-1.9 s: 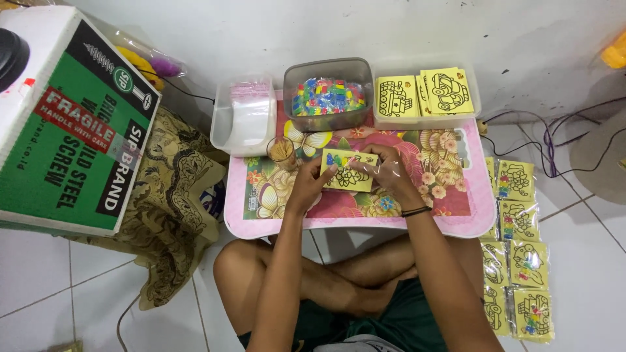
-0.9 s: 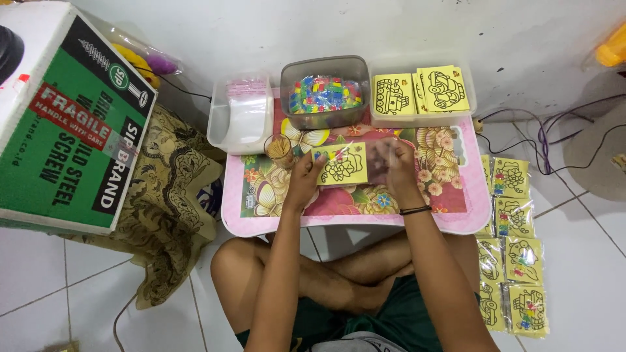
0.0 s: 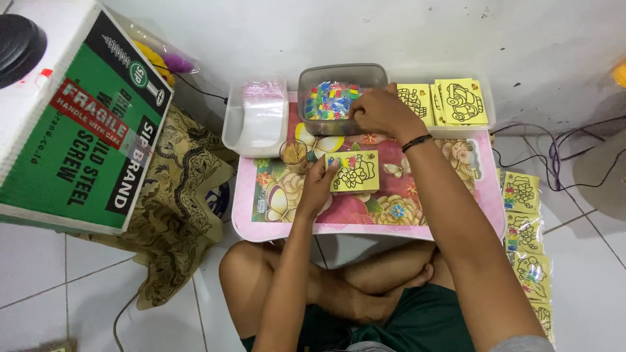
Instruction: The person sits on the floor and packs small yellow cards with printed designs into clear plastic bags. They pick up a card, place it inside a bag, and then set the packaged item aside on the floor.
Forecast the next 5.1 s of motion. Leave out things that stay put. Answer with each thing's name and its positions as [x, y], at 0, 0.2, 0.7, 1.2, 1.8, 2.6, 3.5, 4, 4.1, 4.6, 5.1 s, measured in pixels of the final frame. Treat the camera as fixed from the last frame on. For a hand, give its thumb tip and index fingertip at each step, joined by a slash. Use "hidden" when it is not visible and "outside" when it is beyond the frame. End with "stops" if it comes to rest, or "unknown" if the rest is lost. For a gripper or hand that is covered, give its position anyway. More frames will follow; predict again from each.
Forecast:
thin wooden stick: hidden hidden hidden hidden hidden [331, 122] [378, 165] [369, 165] [369, 165] [368, 165] hidden
left hand: [335, 162]/[339, 153] [335, 161]/[340, 154] [331, 163]/[338, 155] [335, 173]/[346, 167] [333, 166]/[342, 166] [333, 162]/[335, 151] [332, 160]/[337, 155] [344, 172]/[338, 155] stops
right hand: [362, 113]/[355, 118] [358, 117]/[349, 116] [319, 150]/[307, 146] [314, 155]/[300, 153] [311, 148]/[308, 154] [342, 121]/[340, 119] [374, 173]/[373, 162] [370, 174]/[372, 165] [372, 171]/[375, 162] [372, 175]/[367, 176] [387, 165]/[367, 169]

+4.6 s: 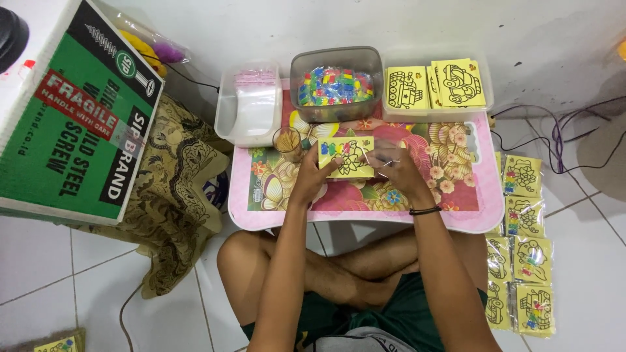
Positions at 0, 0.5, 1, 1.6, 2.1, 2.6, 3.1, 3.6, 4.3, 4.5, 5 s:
clear bag with yellow flower card and colorful packet: [346, 157] [347, 157] [347, 149] [360, 176] [358, 174] [360, 176] [360, 171] [409, 168] [564, 234] [536, 232] [504, 182]
left hand: [341, 159]/[334, 142] [342, 160]/[335, 141] [342, 155]/[335, 142] [341, 159]/[334, 136] [340, 157]/[342, 145] [343, 155]/[343, 150] [344, 163]/[338, 142] [336, 152]/[338, 141] stops
right hand: [367, 161]/[362, 162] [383, 151]/[363, 156] [371, 151]/[396, 116] [380, 145]/[392, 120] [371, 153]/[374, 138] [370, 153]/[375, 152] [373, 146]/[380, 144] [427, 154]/[427, 150] [580, 241]/[601, 229] [551, 235]/[556, 231] [515, 190]/[517, 173]

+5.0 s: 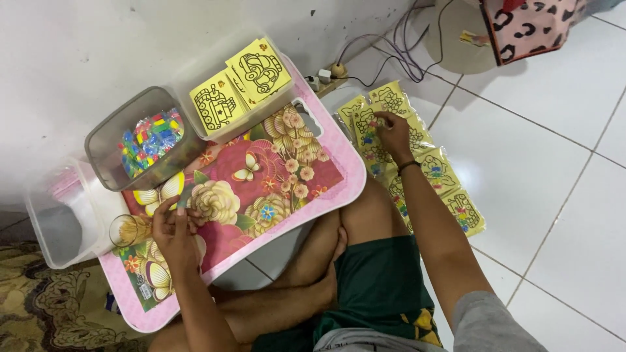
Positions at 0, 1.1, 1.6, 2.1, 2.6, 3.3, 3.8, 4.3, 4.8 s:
clear bag with yellow flower card and colorful packet: [370, 127] [354, 116] hidden hidden hidden hidden hidden hidden hidden
clear plastic bag: hidden hidden hidden hidden hidden [86, 203] [171, 211] [193, 214] [193, 210]
left hand: [180, 208]/[175, 197] [174, 208]/[172, 196] [183, 213]/[181, 200] [194, 212]/[190, 200] [199, 216]/[198, 203] [163, 215]/[172, 206] [162, 226]/[183, 220] [189, 219]/[193, 217] [184, 218]/[192, 222]
right hand: [381, 129]/[374, 113] [371, 105]/[365, 84] [251, 99]/[234, 82] [68, 231]/[64, 230] [107, 217]/[111, 204] [111, 202]/[111, 198] [206, 220]/[203, 221] [203, 203]/[198, 197] [201, 190]/[197, 179]

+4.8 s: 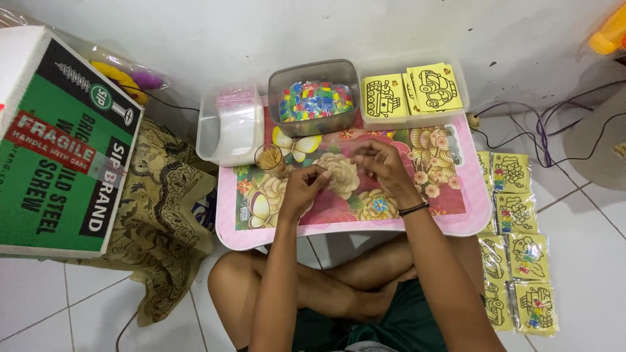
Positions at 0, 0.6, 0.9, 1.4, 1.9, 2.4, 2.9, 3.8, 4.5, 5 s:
yellow card with tank drawing: [384, 97] [384, 97] [384, 97] [384, 97] [384, 97] [377, 98] [401, 70] [369, 147] [373, 144] [374, 150]
clear plastic bag: [339, 172] [345, 172] [351, 177] [359, 172] [359, 169] [357, 164] [359, 164] [355, 174] [350, 188] [348, 191]
left hand: [330, 174]/[332, 181] [339, 178]/[339, 185] [343, 175]/[341, 182] [349, 179]/[346, 177] [347, 183]/[342, 178] [346, 177]/[342, 174] [344, 178]/[342, 175] [343, 179]/[343, 181] [337, 174]/[343, 183] [337, 176]/[341, 186]
right hand: [357, 160]/[354, 150] [355, 160]/[356, 162] [358, 160]/[356, 174] [373, 146]/[371, 163] [393, 87]/[400, 91] [386, 110]/[380, 72] [413, 75]/[412, 56] [388, 141]/[392, 120] [391, 136]/[395, 116] [385, 135]/[387, 118]

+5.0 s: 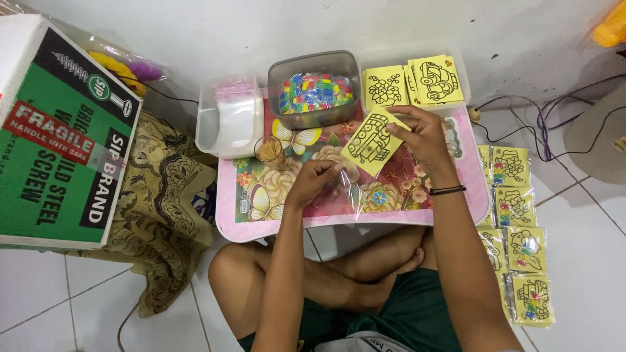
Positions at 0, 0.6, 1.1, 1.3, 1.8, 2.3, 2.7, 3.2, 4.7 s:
yellow card with tank drawing: [376, 141] [351, 174] [347, 187] [345, 189] [359, 162] stops
clear plastic bag: [349, 183] [351, 176] [349, 185] [347, 187] [362, 158] [363, 158] [361, 157] [362, 157] [359, 161]
left hand: [338, 167]/[342, 177] [343, 167]/[342, 175] [343, 169]/[345, 177] [342, 169]/[344, 176] [340, 165]/[347, 168] [338, 165]/[345, 165] [340, 165]/[346, 164] [339, 163]/[345, 160] [338, 163]/[342, 158]
right hand: [387, 126]/[389, 109] [375, 140]/[364, 148] [363, 152]/[352, 157] [359, 157]/[349, 161] [373, 147]/[373, 133] [370, 150]/[373, 134] [369, 149]/[371, 131] [368, 150]/[371, 134] [334, 100]/[327, 98]

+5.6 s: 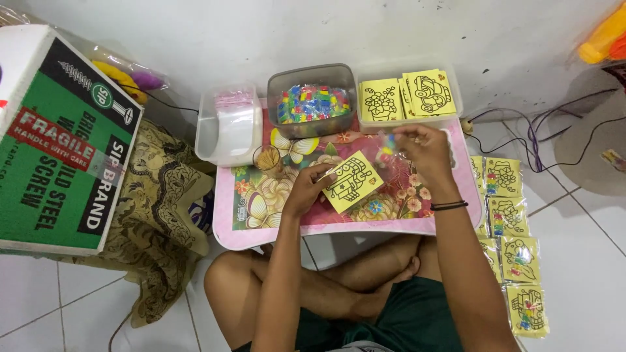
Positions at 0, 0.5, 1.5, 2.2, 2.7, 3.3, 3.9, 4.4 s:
yellow card with tank drawing: [351, 182] [350, 182] [344, 186] [345, 180] [340, 167] [349, 158] [348, 159] [336, 171]
clear plastic bag: [355, 179] [354, 180] [348, 185] [350, 180] [346, 164] [355, 156] [354, 157] [339, 170]
small packet of colorful pieces: [389, 145] [369, 159] [344, 175] [342, 168] [331, 158] hidden hidden [319, 161]
left hand: [335, 177]/[339, 170] [334, 176]/[338, 170] [337, 175]/[338, 177] [331, 172]/[335, 173] [322, 163]/[330, 164] [317, 168]/[321, 162] [320, 167]/[324, 157] [324, 162]/[330, 159]
right hand: [394, 137]/[395, 128] [379, 157]/[382, 142] [353, 179]/[351, 169] [344, 171]/[353, 165] [400, 118]/[405, 115] [284, 168]/[275, 164] [279, 166]/[279, 162] [292, 139]/[293, 136]

